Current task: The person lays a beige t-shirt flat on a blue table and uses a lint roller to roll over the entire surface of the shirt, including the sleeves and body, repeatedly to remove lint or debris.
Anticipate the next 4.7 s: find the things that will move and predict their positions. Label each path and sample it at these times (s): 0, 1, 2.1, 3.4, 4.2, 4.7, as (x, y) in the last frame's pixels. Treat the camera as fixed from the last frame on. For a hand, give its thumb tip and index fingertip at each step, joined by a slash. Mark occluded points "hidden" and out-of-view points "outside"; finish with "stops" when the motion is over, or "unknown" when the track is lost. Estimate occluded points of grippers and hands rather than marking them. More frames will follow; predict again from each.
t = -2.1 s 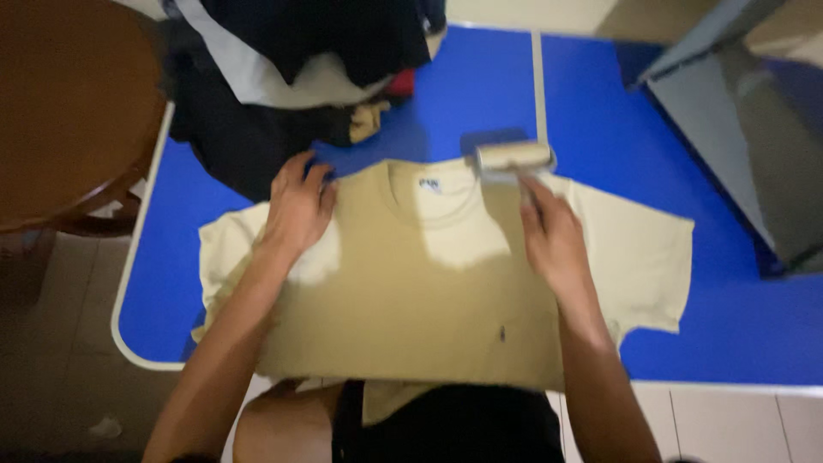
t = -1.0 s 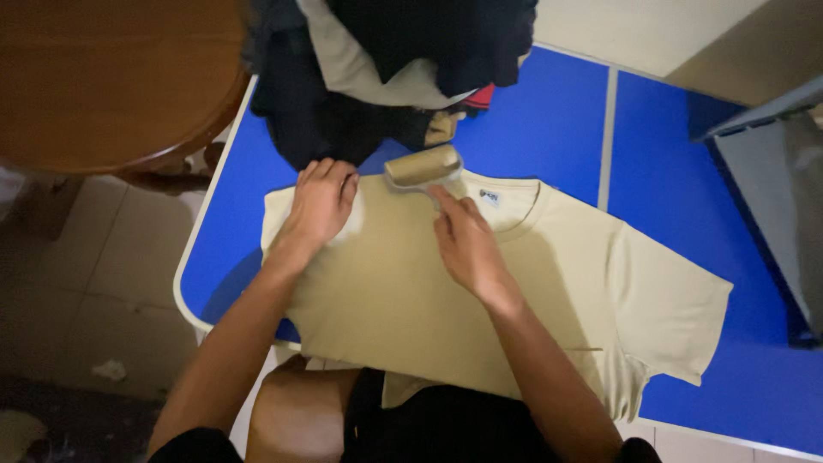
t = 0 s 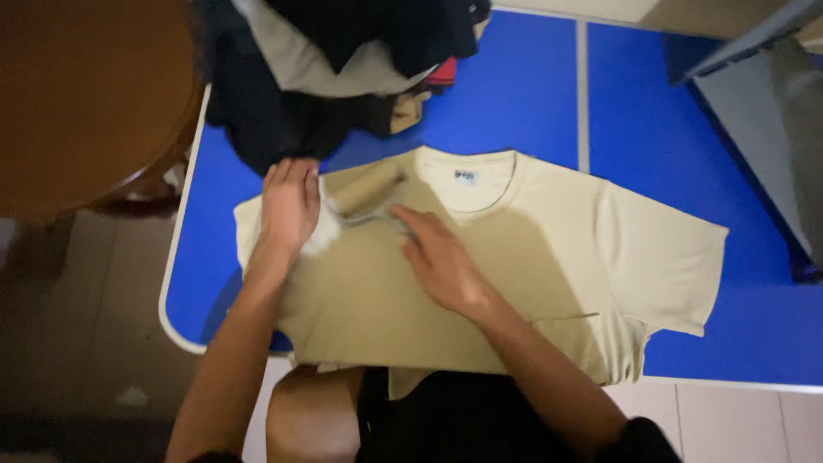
lint roller with gray handle: (374, 205) (680, 191) (737, 181) (565, 162) (538, 199) (532, 161)
beige t-shirt: (457, 277) (488, 274) (522, 269) (535, 265) stops
left hand: (311, 171)/(315, 165) (373, 160)/(368, 157) (411, 183)/(405, 149) (508, 116)/(504, 110) (411, 177)/(393, 138) (343, 261)/(323, 262)
right hand: (403, 243)/(399, 208) (662, 238)/(677, 220) (712, 218)/(722, 217) (569, 206)/(582, 168) (553, 255)/(555, 214) (534, 213)/(544, 171)

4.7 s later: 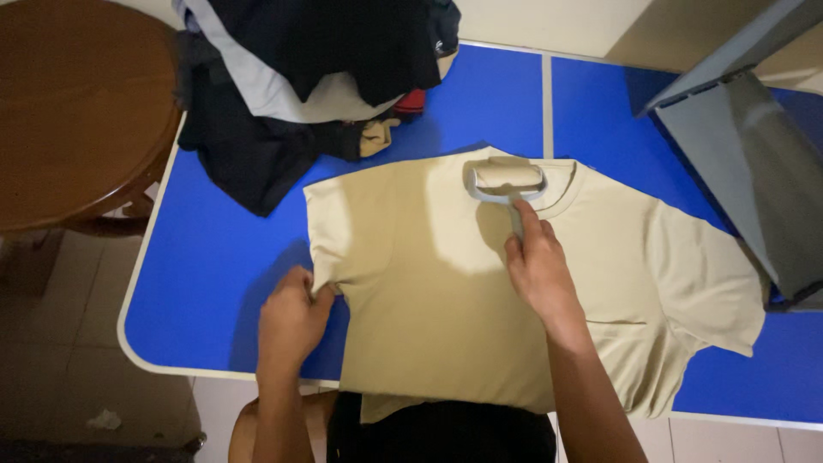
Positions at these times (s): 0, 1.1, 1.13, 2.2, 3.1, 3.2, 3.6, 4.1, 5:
left hand: (328, 289)/(309, 291) (292, 230)/(262, 218) (298, 230)/(270, 218) (310, 274)/(279, 251) (334, 269)/(318, 243) (337, 273)/(322, 245) (399, 223)/(393, 191) (423, 199)/(420, 175) (422, 204)/(421, 178)

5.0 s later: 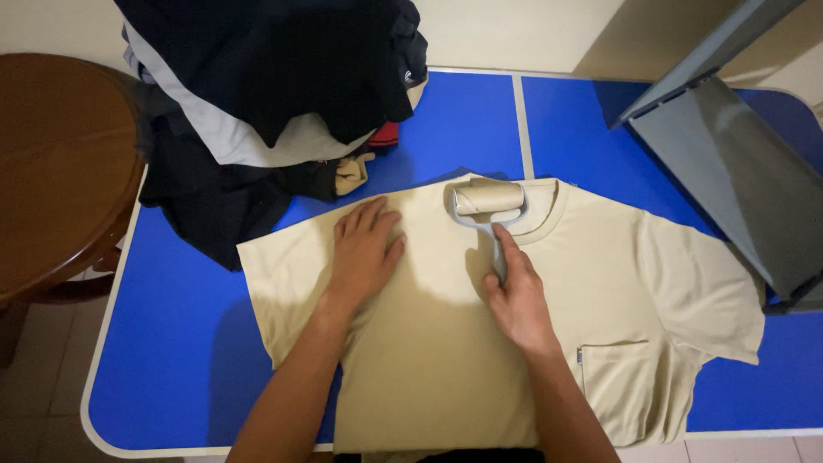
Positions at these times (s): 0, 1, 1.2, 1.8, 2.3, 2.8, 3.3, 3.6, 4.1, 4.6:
lint roller with gray handle: (489, 216) (455, 282) (449, 262) (440, 222) (428, 274) (410, 229) (416, 215) (455, 254) (437, 264) (501, 310)
left hand: (400, 242)/(397, 216) (396, 238)/(389, 209) (393, 239)/(384, 209) (381, 237)/(372, 207) (378, 233)/(368, 203) (367, 229)/(364, 197) (368, 227)/(362, 198) (367, 229)/(361, 198) stops
right hand: (491, 275)/(500, 225) (474, 340)/(474, 298) (468, 319)/(467, 277) (457, 274)/(459, 233) (453, 323)/(455, 269) (432, 270)/(433, 228) (432, 266)/(434, 227) (493, 317)/(494, 282) (458, 328)/(457, 281) (523, 377)/(525, 325)

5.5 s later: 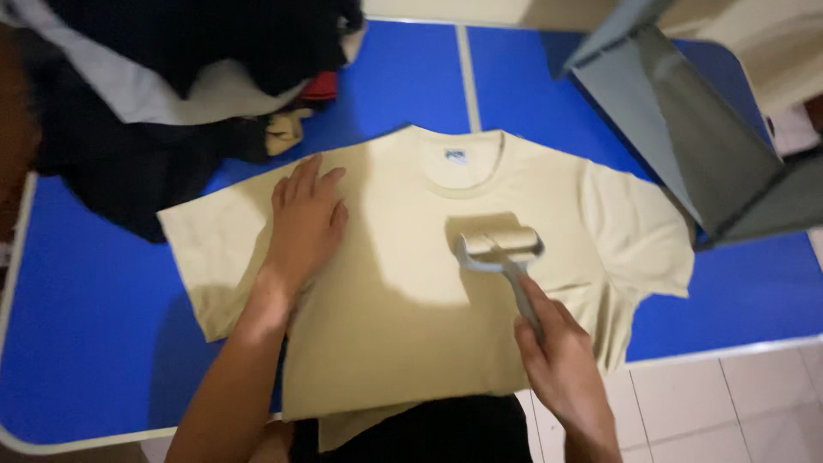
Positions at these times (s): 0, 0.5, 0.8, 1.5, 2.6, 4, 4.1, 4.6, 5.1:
lint roller with gray handle: (505, 260) (560, 222) (567, 226) (584, 216) (610, 209) (643, 214) (643, 218) (626, 236) (635, 237)
beige t-shirt: (453, 273) (453, 273) (453, 273) (419, 289) (398, 281) (407, 290) stops
left hand: (340, 209)/(339, 172) (405, 222)/(407, 190) (400, 233)/(389, 188) (241, 233)/(229, 204) (171, 293)/(137, 267) (550, 205)/(545, 170) stops
right hand: (523, 318)/(528, 271) (573, 279)/(583, 234) (574, 278)/(584, 239) (596, 277)/(604, 234) (603, 263)/(614, 224) (665, 266)/(668, 231) (665, 270)/(668, 235) (658, 290)/(657, 253) (644, 293)/(653, 254)

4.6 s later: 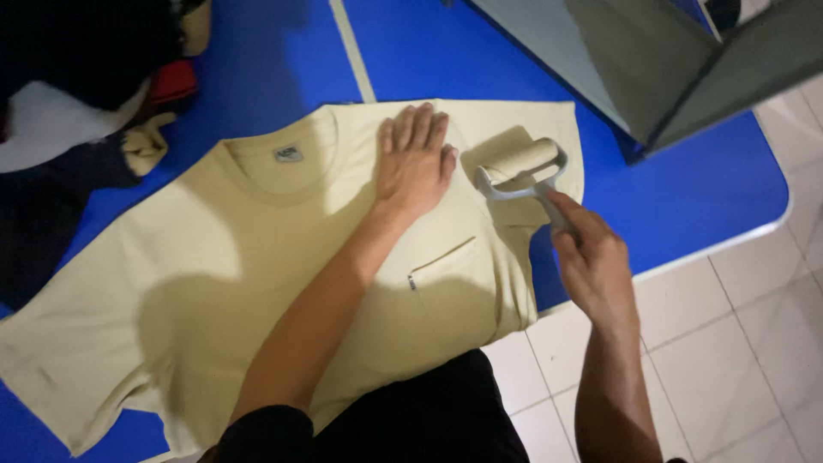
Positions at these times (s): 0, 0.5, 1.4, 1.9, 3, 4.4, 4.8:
lint roller with gray handle: (530, 181) (539, 181) (545, 153) (547, 145) (553, 177) (463, 193) (428, 128)
left hand: (450, 152)/(439, 114) (453, 154)/(440, 118) (448, 154)/(435, 122) (449, 155)/(434, 122) (449, 156)/(431, 124) (308, 202)/(286, 161) (308, 200)/(281, 160)
right hand: (567, 232)/(562, 194) (555, 238)/(558, 195) (549, 202)/(559, 163) (556, 196)/(573, 157) (565, 230)/(581, 191) (495, 252)/(491, 202) (449, 182)/(451, 138)

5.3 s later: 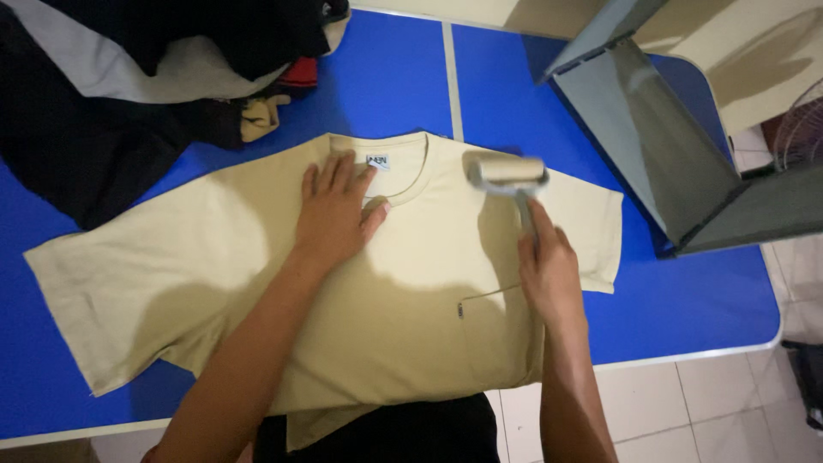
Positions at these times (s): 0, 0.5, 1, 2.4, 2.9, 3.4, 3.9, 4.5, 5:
lint roller with gray handle: (514, 186) (480, 233) (450, 176) (432, 172) (420, 175) (369, 199) (332, 182) (302, 201) (304, 197)
left hand: (385, 208)/(369, 170) (383, 209)/(369, 170) (382, 213)/(369, 172) (373, 206)/(368, 168) (352, 184)/(349, 154) (195, 235)/(176, 199) (140, 226)/(118, 191) (122, 296)/(85, 258) (133, 287)/(86, 244)
right hand: (528, 243)/(535, 206) (503, 290)/(508, 253) (467, 231)/(473, 191) (450, 230)/(454, 183) (436, 229)/(439, 186) (392, 260)/(388, 216) (361, 243)/(356, 201) (333, 256)/(326, 212) (332, 248)/(329, 204)

